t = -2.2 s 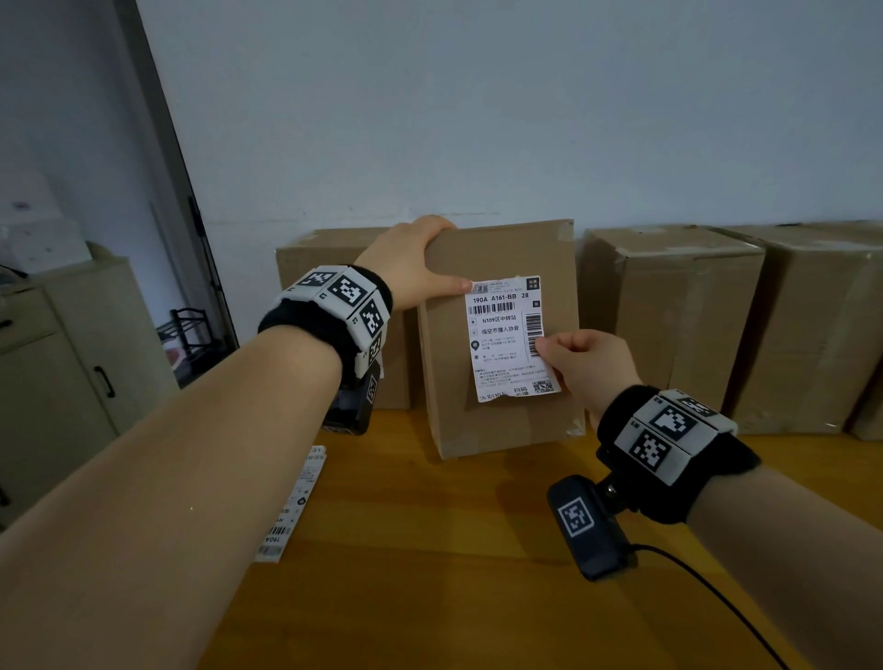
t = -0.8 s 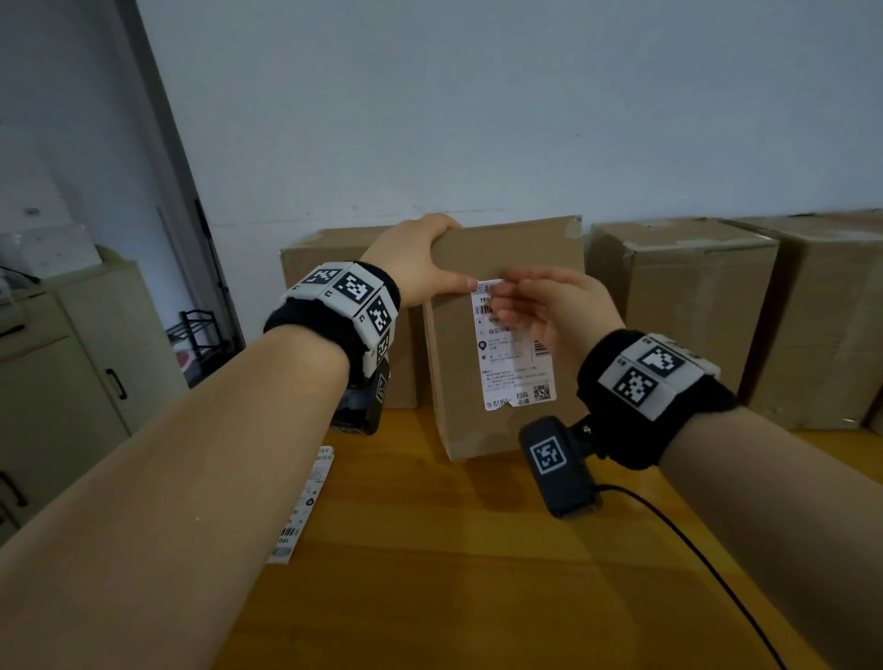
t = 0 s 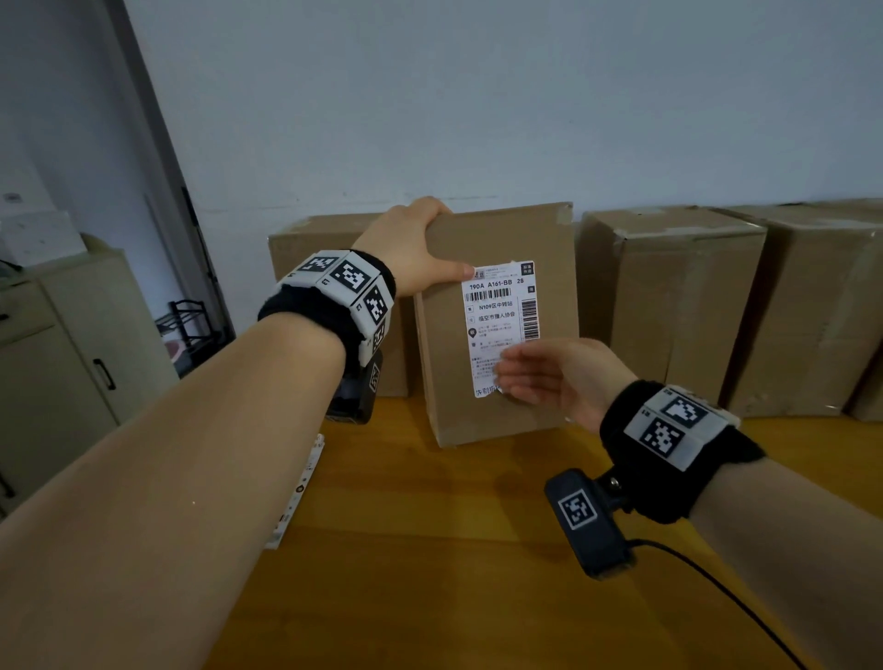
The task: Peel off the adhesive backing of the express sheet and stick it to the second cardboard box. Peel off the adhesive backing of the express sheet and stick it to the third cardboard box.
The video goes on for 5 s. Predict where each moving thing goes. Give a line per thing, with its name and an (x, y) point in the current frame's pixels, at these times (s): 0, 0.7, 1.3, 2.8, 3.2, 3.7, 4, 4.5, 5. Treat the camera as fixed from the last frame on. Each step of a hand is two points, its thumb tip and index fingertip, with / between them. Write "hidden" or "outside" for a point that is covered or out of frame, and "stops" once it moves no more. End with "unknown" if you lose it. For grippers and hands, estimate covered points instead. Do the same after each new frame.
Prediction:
brown cardboard box: (498, 323) (497, 323) (497, 324) (464, 309) stops
white printed shipping label: (501, 329) (501, 329) (502, 330) (462, 332) (465, 319) stops
white printed shipping label: (295, 492) (295, 492) (295, 492) (295, 492) (295, 492) (295, 492) (295, 492) (295, 492) (276, 483)
left hand: (475, 270)/(453, 225) (475, 268)/(453, 223) (472, 267)/(454, 224) (410, 299)/(378, 226) (405, 284)/(373, 227) (405, 288)/(372, 230) (377, 281)/(344, 228) (240, 454)/(227, 461) (229, 498)/(216, 513)
right hand: (515, 349)/(503, 359) (494, 351)/(483, 358) (532, 275)/(522, 260) (491, 293)/(525, 318) (498, 277)/(529, 303) (497, 280)/(526, 300) (486, 287)/(493, 310) (286, 418)/(323, 422) (262, 486)/(270, 487)

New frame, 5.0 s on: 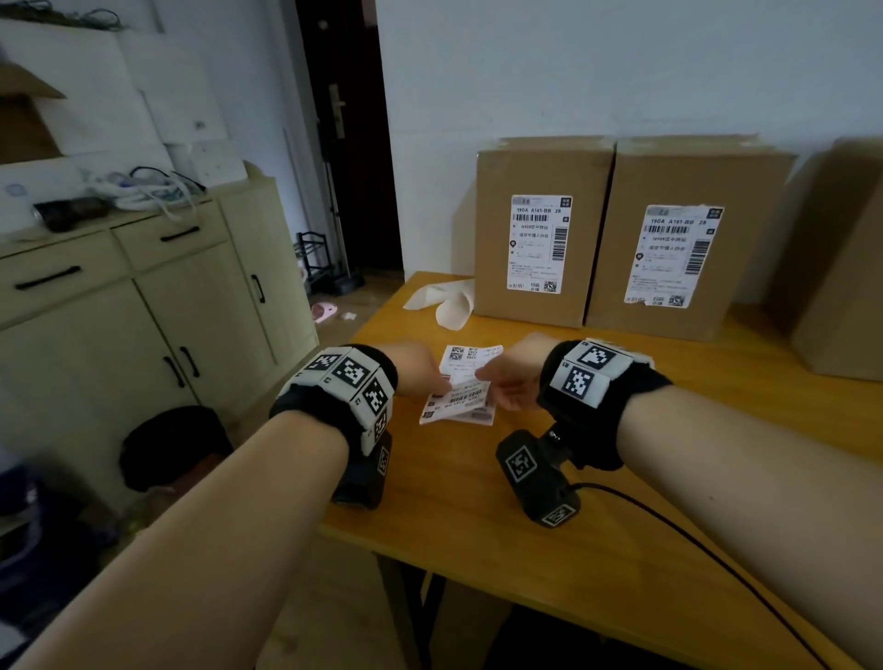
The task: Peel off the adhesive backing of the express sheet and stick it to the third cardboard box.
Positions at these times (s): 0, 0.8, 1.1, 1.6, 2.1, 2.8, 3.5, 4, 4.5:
white printed shipping label: (462, 385) (560, 377) (610, 346) (720, 350) (744, 343) (699, 334) (716, 305) (702, 292) (612, 282)
white backing paper: hidden hidden hidden hidden hidden hidden (700, 296) (609, 292) (468, 313)
left hand: (450, 385)/(432, 397) (539, 391)/(523, 383) (584, 313)/(573, 329) (709, 285)/(710, 296) (769, 269)/(770, 281) (758, 272)/(764, 274) (699, 264)/(704, 272) (560, 283)/(575, 274) (457, 296)/(453, 296)
right hand: (478, 379)/(485, 381) (609, 383)/(603, 379) (656, 362)/(667, 351) (716, 308)/(725, 308) (767, 285)/(766, 280) (769, 280)/(758, 275) (804, 284)/(792, 286) (781, 300)/(773, 289) (670, 289)/(665, 282)

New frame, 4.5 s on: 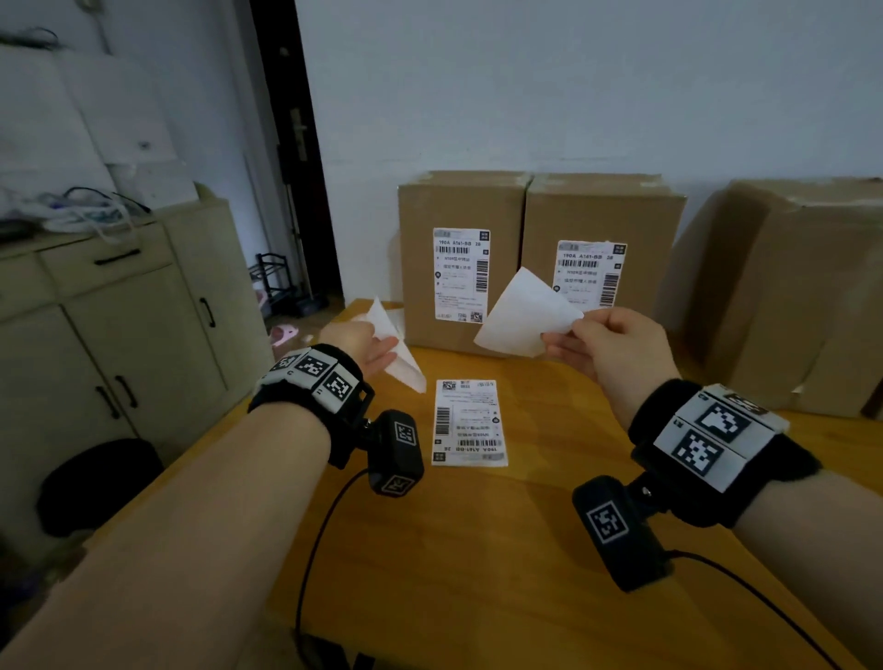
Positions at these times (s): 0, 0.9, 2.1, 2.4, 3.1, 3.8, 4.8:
brown cardboard box: (793, 294) (793, 294) (781, 304) (760, 298) (719, 315) (716, 318) (741, 343)
white printed shipping label: (527, 315) (551, 325) outside outside outside outside (807, 381)
left hand: (376, 329)/(377, 328) (513, 336)/(510, 350) (875, 227)/outside (862, 235)/(839, 176) (876, 208)/(835, 177) outside/(820, 207) (744, 241)/(784, 220)
right hand: (571, 325)/(566, 318) (587, 355)/(581, 349) outside outside outside outside (851, 379)/(846, 383)

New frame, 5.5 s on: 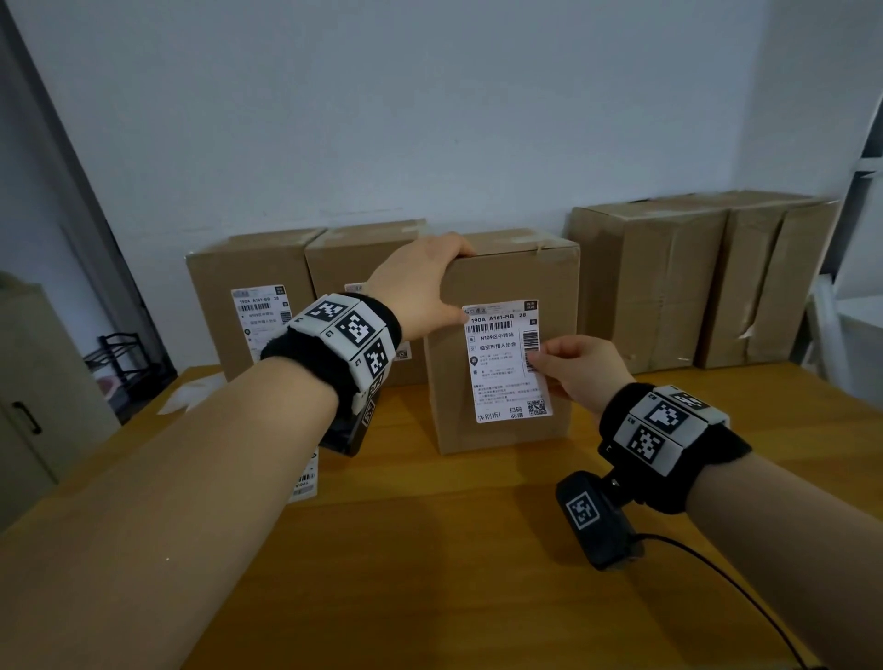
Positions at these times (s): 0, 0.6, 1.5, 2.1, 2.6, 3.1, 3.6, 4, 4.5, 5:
right hand: (529, 355)/(527, 363) (527, 355)/(525, 363) (526, 351)/(525, 359) (520, 348)/(531, 363) (519, 335)/(530, 348) (533, 286)/(520, 286) (481, 337)/(471, 344) (471, 397)/(466, 410) (524, 377)/(516, 391) (517, 378)/(507, 391)

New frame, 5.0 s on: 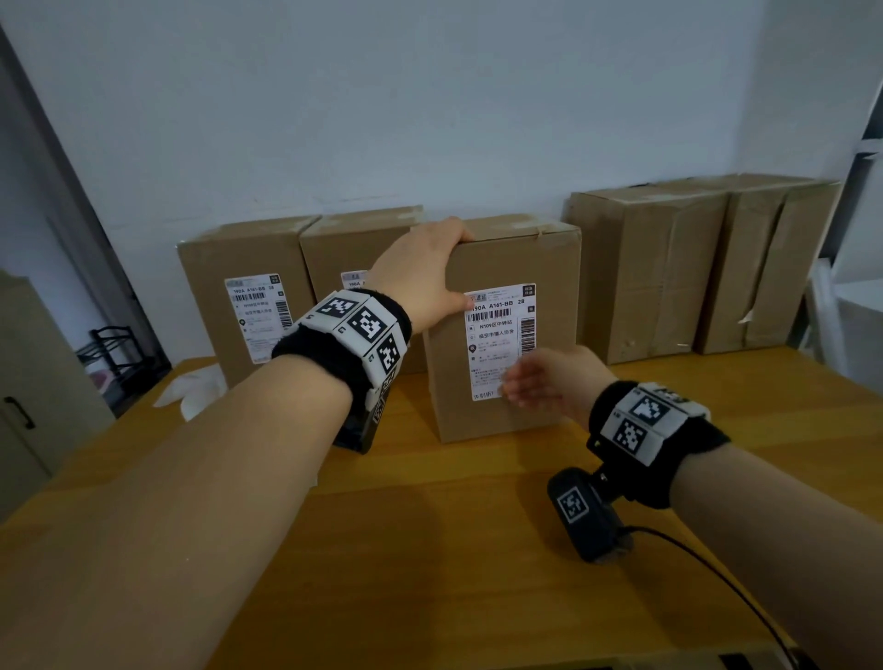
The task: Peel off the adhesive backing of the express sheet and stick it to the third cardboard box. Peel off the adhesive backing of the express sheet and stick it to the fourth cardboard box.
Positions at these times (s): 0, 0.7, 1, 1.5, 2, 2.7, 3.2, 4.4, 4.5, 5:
brown cardboard box: (501, 330) (501, 329) (504, 327) (519, 306) (494, 289) (487, 279) (474, 281) stops
white printed shipping label: (501, 341) (501, 341) (507, 338) (516, 319) (494, 300) (485, 289) (473, 291) stops
left hand: (476, 301)/(471, 242) (472, 299)/(415, 212) (484, 335)/(449, 315) (475, 305)/(462, 293) (445, 269)/(414, 204) (433, 274)/(415, 209) (418, 276)/(402, 212) (492, 276)/(485, 232) (465, 290)/(458, 251) (274, 413)/(275, 413)
right hand: (518, 365)/(508, 378) (534, 337)/(556, 342) (529, 328)/(581, 306) (535, 306)/(580, 295) (503, 295)/(558, 286) (496, 291)/(541, 279) (487, 293)/(524, 282) (515, 287)/(526, 284) (487, 299)/(495, 299) (314, 394)/(330, 397)

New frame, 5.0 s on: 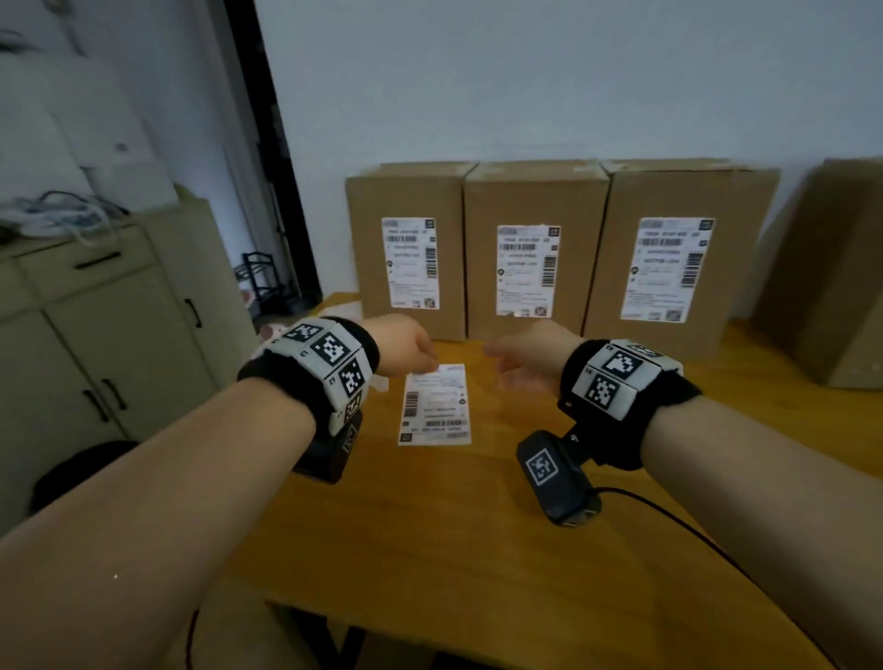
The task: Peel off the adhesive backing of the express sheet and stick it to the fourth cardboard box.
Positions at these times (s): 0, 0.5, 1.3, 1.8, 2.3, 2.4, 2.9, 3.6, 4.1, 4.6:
white printed shipping label: (435, 405) (432, 402) (443, 373) (452, 336) (472, 310) (475, 311) (490, 299) (542, 257) (514, 305) (523, 319)
left hand: (442, 363)/(436, 362) (422, 413)/(414, 406) (420, 380)/(417, 366) (432, 339)/(419, 352) (455, 361)/(450, 352) (457, 369)/(451, 353) (464, 340)/(465, 338) (518, 319)/(516, 313) (531, 298)/(531, 306) (546, 324)/(536, 313)
right hand: (481, 352)/(493, 358) (444, 389)/(456, 391) (469, 382)/(477, 386) (471, 356)/(488, 350) (487, 339)/(489, 342) (490, 338)/(493, 341) (500, 336)/(499, 328) (511, 324)/(527, 310) (529, 315)/(539, 319) (549, 317)/(542, 324)

